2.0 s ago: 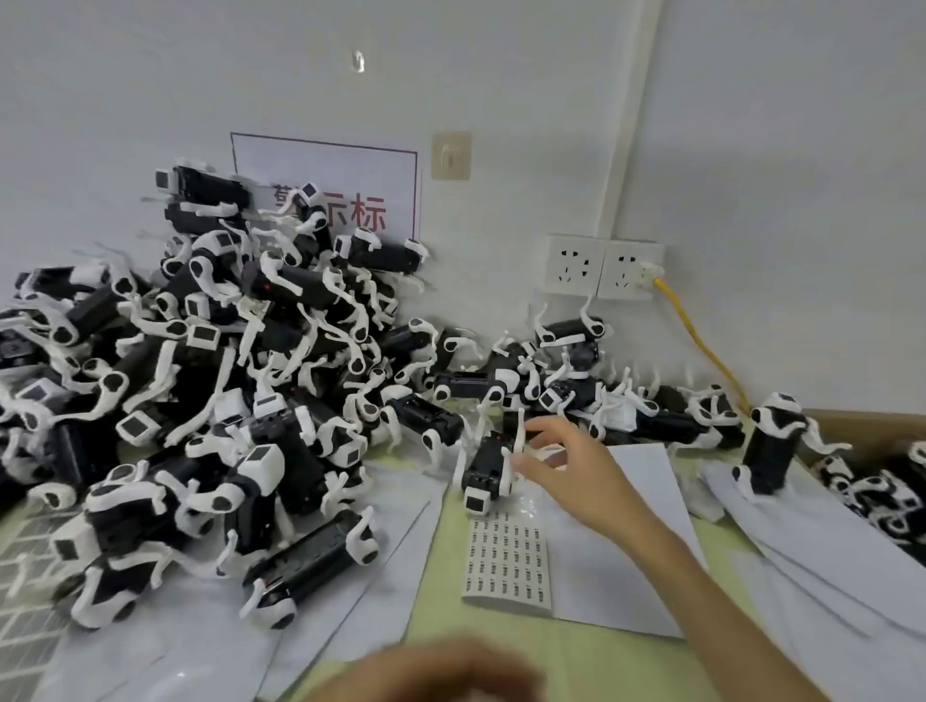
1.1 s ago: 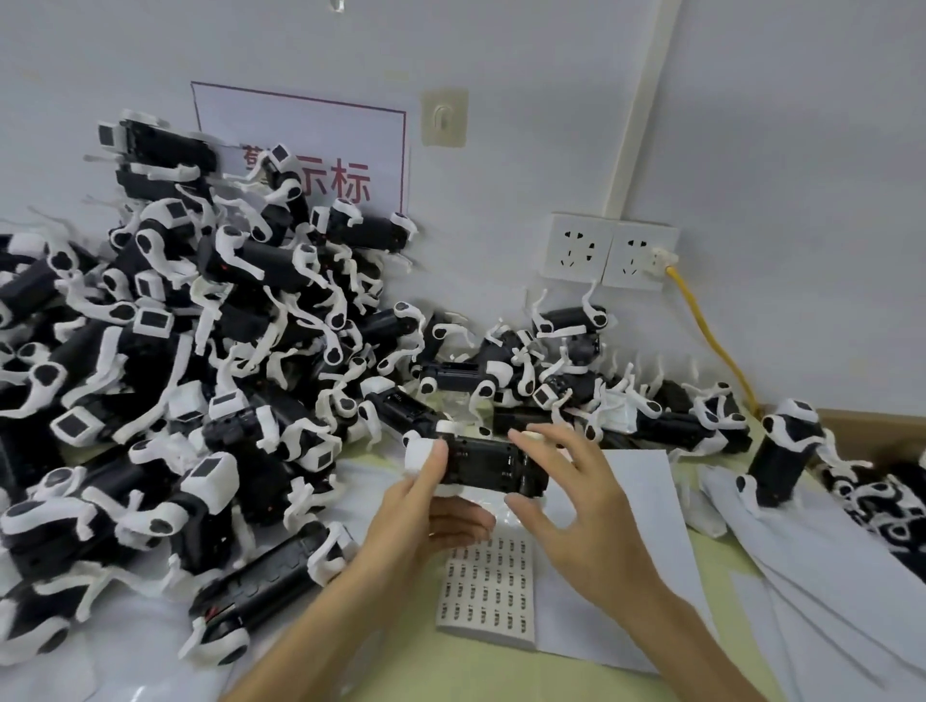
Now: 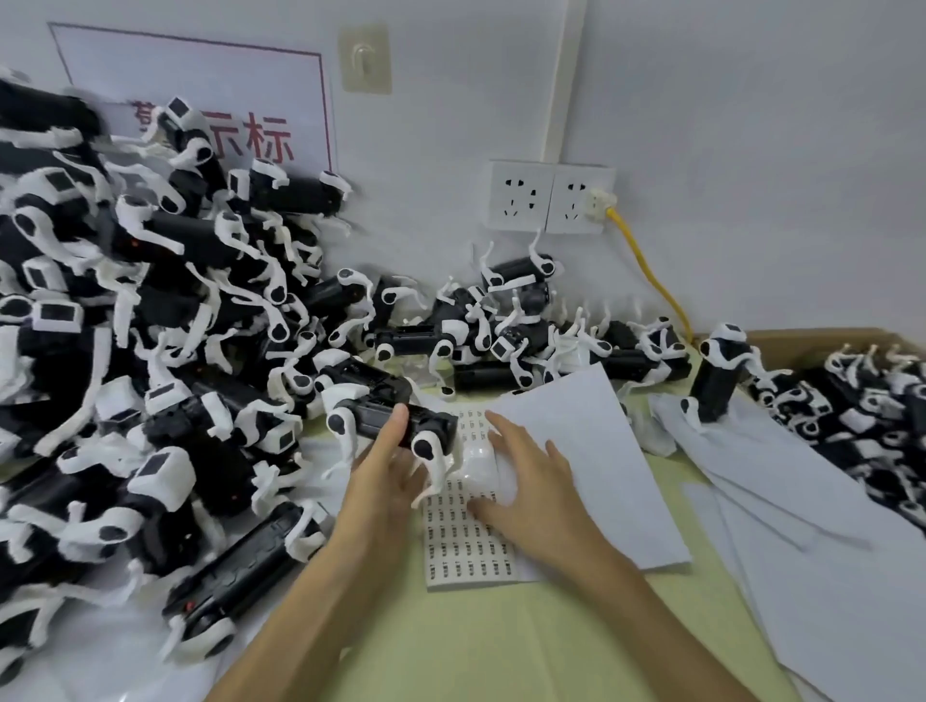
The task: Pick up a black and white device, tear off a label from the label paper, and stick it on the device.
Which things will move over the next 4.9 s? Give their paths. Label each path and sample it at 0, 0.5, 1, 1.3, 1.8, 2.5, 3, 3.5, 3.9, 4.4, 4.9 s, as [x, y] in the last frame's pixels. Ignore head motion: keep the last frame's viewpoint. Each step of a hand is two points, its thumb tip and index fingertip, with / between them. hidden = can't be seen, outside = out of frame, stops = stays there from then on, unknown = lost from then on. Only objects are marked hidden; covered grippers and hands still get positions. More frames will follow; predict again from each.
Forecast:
black and white robot dog toy: [396, 424] [400, 424] [405, 432] [409, 431] [426, 439] [436, 439] [438, 445] [420, 436] [428, 445] [417, 441] [420, 440]
printed label sheet: [466, 504] [480, 508] [506, 536] [507, 537] [510, 559] [515, 537] [521, 560] [510, 576] stops
white paper sheet: [593, 475] [618, 492] [626, 495] [639, 507] [659, 567] stops
left hand: [417, 402]/[446, 414] [412, 407]/[442, 429] [399, 409]/[450, 432] [404, 415]/[458, 422] [440, 436]/[478, 430] [438, 436]/[485, 437] [464, 445]/[486, 436] [453, 435]/[477, 441] [434, 417]/[482, 449] [423, 413]/[472, 430] [419, 416]/[471, 434]
right hand: [466, 493]/[487, 407] [477, 473]/[525, 398] [472, 476]/[477, 434] [481, 467]/[483, 432] [498, 458]/[497, 441] [508, 449]/[502, 432] [507, 448]/[504, 448] [522, 439]/[515, 438] [510, 447]/[501, 448] [505, 447]/[496, 439] [515, 443]/[502, 450]

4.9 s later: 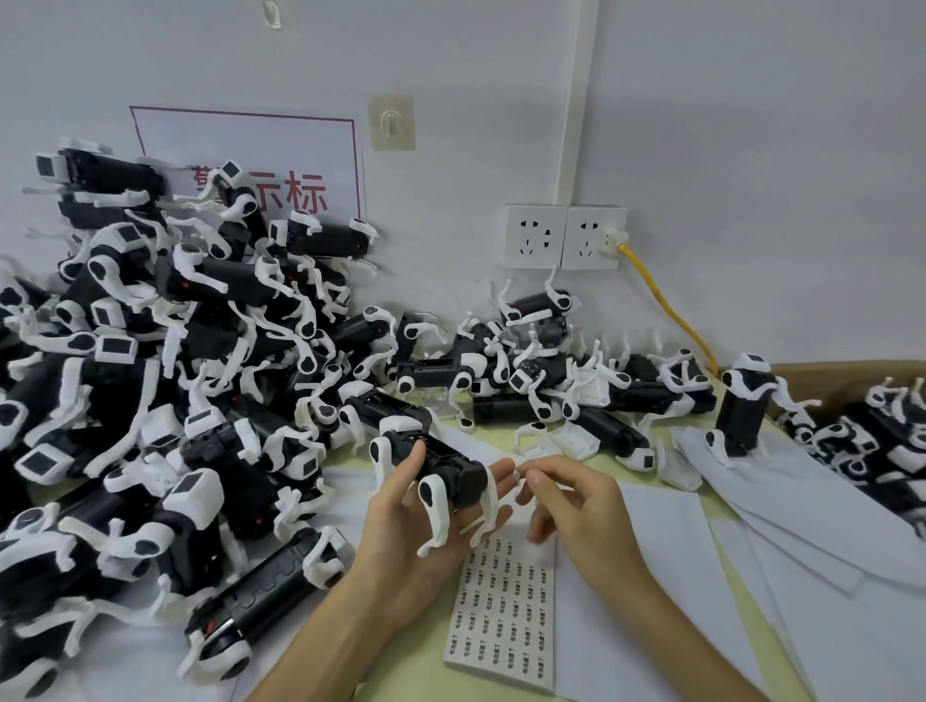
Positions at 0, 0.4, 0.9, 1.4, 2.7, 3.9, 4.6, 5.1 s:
black and white robot dog toy: [437, 468] [436, 467] [452, 469] [453, 463] [449, 464] [501, 477] [505, 478] [519, 496]
left hand: [435, 443]/[488, 464] [448, 445]/[481, 463] [475, 464]/[511, 478] [476, 451]/[500, 463] [478, 454]/[485, 464] [517, 497]/[511, 452] [516, 491]/[520, 456] [523, 502]/[543, 481]
right hand: [531, 472]/[517, 478] [515, 475]/[520, 484] [519, 479]/[526, 491] [481, 514]/[527, 443] [552, 460]/[555, 444] [525, 467]/[525, 478] [525, 457]/[539, 500] [532, 460]/[529, 499]

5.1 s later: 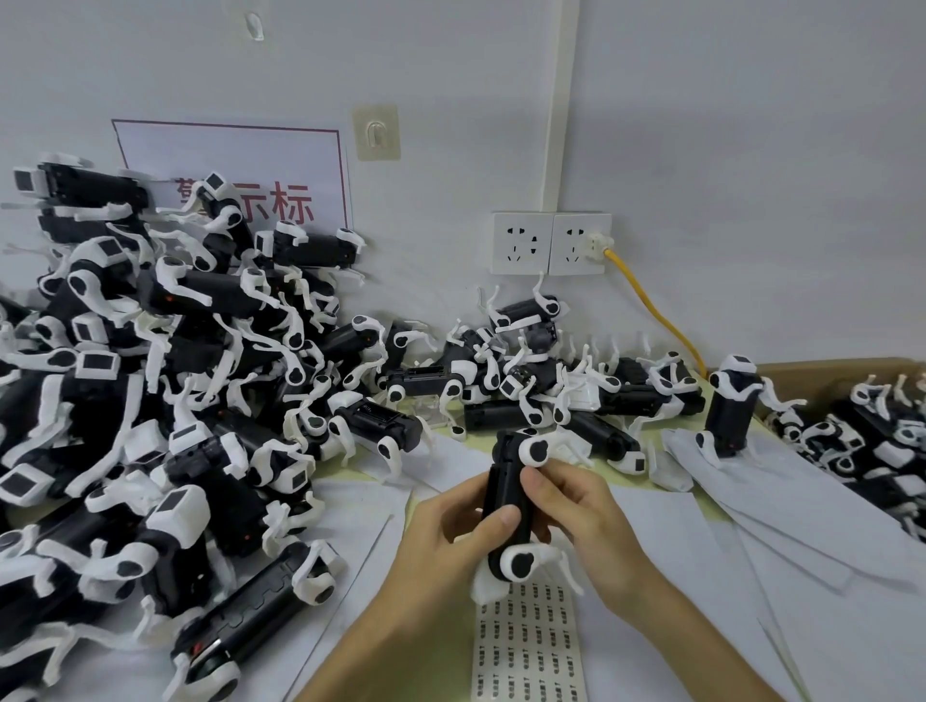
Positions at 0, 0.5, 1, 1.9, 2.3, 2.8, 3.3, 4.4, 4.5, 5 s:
black and white robot dog toy: [511, 504] [508, 502] [493, 481] [484, 477] [484, 478] [482, 477] stops
left hand: [514, 510]/[534, 488] [505, 487]/[527, 484] [522, 511]/[493, 454] [516, 511]/[469, 451] [513, 514]/[472, 456] [511, 513]/[471, 462] [512, 515]/[471, 468] [505, 516]/[468, 455] [504, 515]/[471, 455] [492, 514]/[466, 464]
right hand: [522, 467]/[521, 506] [532, 468]/[539, 512] [513, 470]/[519, 448] [508, 479]/[511, 469] [507, 482]/[507, 473] [504, 486]/[510, 474] [504, 494]/[501, 486] [507, 483]/[489, 489] [507, 485]/[483, 485] [502, 497]/[494, 495]

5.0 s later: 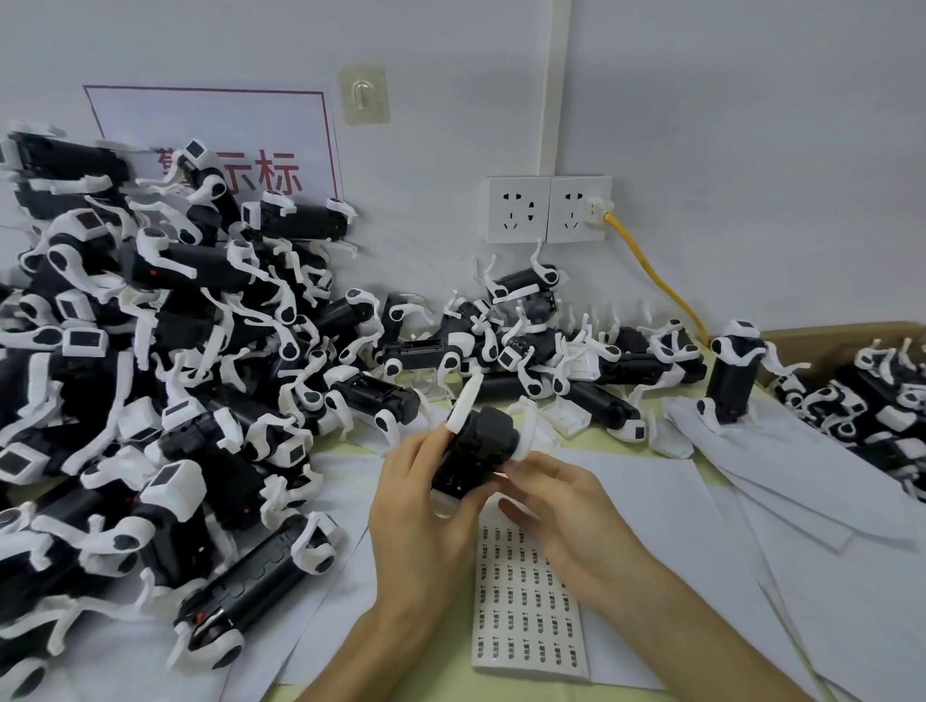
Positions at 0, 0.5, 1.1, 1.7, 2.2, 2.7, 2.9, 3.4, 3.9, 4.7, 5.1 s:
black and white robot dog toy: [476, 453] [475, 452] [481, 468] [488, 487] [486, 487] [485, 488] [485, 487] [488, 492] [490, 492] [483, 487] [436, 462]
left hand: [490, 483]/[463, 435] [487, 476]/[459, 424] [478, 447]/[492, 488] [503, 466]/[494, 519] [498, 462]/[504, 510] [499, 462]/[504, 513] [505, 458]/[504, 507] [502, 467]/[511, 514] [508, 469]/[513, 512] [495, 464]/[495, 510] [448, 432]/[478, 457]
right hand: [500, 466]/[492, 464] [500, 463]/[480, 463] [515, 455]/[515, 444] [520, 463]/[512, 454] [517, 466]/[512, 453] [522, 460]/[514, 458] [523, 460]/[515, 454] [523, 474]/[518, 473] [524, 479]/[528, 476] [552, 427]/[545, 432] [500, 464]/[502, 459]

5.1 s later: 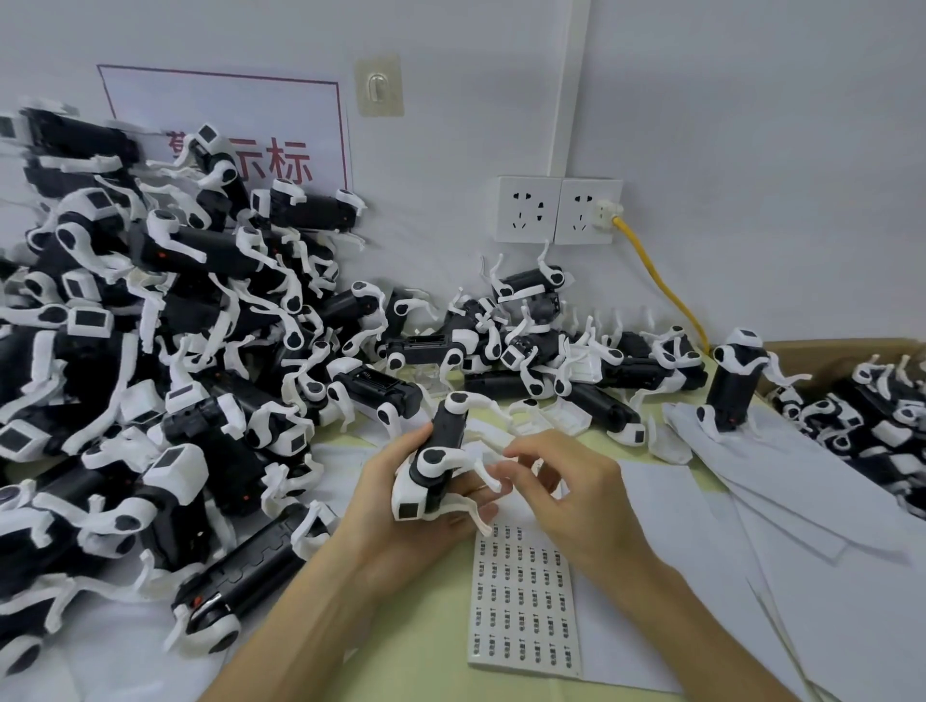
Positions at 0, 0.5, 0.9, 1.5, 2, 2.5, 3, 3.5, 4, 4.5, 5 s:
black and white robot dog toy: [438, 456] [437, 454] [455, 467] [430, 454] [430, 459] [431, 459] [430, 460] [429, 459] [430, 459] [441, 456] [436, 455]
left hand: [451, 427]/[481, 453] [442, 427]/[486, 445] [463, 449]/[492, 475] [436, 431]/[464, 446] [438, 434]/[472, 459] [437, 435]/[475, 461] [435, 436]/[473, 462] [436, 434]/[468, 451] [437, 436]/[471, 456] [444, 431]/[496, 451] [444, 430]/[485, 454]
right hand: [502, 461]/[504, 456] [524, 453]/[502, 446] [505, 475]/[517, 481] [543, 429]/[537, 461] [548, 413]/[568, 484] [542, 431]/[513, 434] [533, 436]/[530, 458] [540, 426]/[548, 453] [529, 446]/[530, 441] [520, 455]/[522, 444] [519, 465]/[512, 449]

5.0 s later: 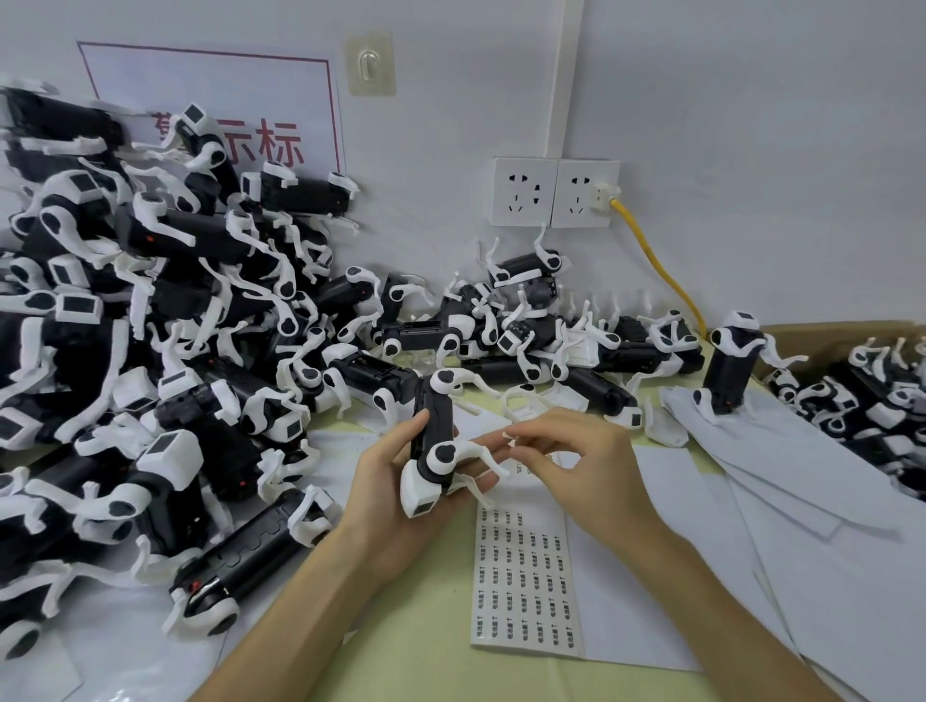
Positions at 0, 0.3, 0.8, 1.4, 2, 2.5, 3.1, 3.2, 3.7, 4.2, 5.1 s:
black and white robot dog toy: [433, 439] [439, 441] [464, 454] [418, 434] [424, 440] [428, 445] [445, 448] [445, 447] [459, 458] [468, 463] [442, 445]
printed label sheet: [524, 541] [524, 541] [524, 541] [524, 541] [524, 541] [524, 541] [532, 549] [532, 553] [525, 567] [512, 566] [501, 535]
white paper sheet: [655, 550] [655, 550] [655, 550] [655, 550] [655, 550] [655, 550] [669, 559] [670, 562] [664, 571] [665, 564] [634, 552]
left hand: [440, 414]/[481, 437] [444, 418]/[490, 438] [480, 445]/[509, 442] [420, 408]/[456, 423] [432, 420]/[452, 431] [436, 424]/[459, 436] [455, 434]/[485, 444] [456, 435]/[481, 445] [474, 447]/[494, 450] [490, 465]/[503, 447] [462, 433]/[481, 436]
right hand: [515, 448]/[508, 432] [522, 440]/[516, 437] [522, 458]/[519, 452] [547, 403]/[589, 451] [586, 383]/[593, 437] [541, 436]/[554, 359] [500, 470]/[499, 444] [498, 472]/[498, 444] [503, 466]/[503, 444] [507, 464]/[516, 463] [523, 457]/[515, 443]

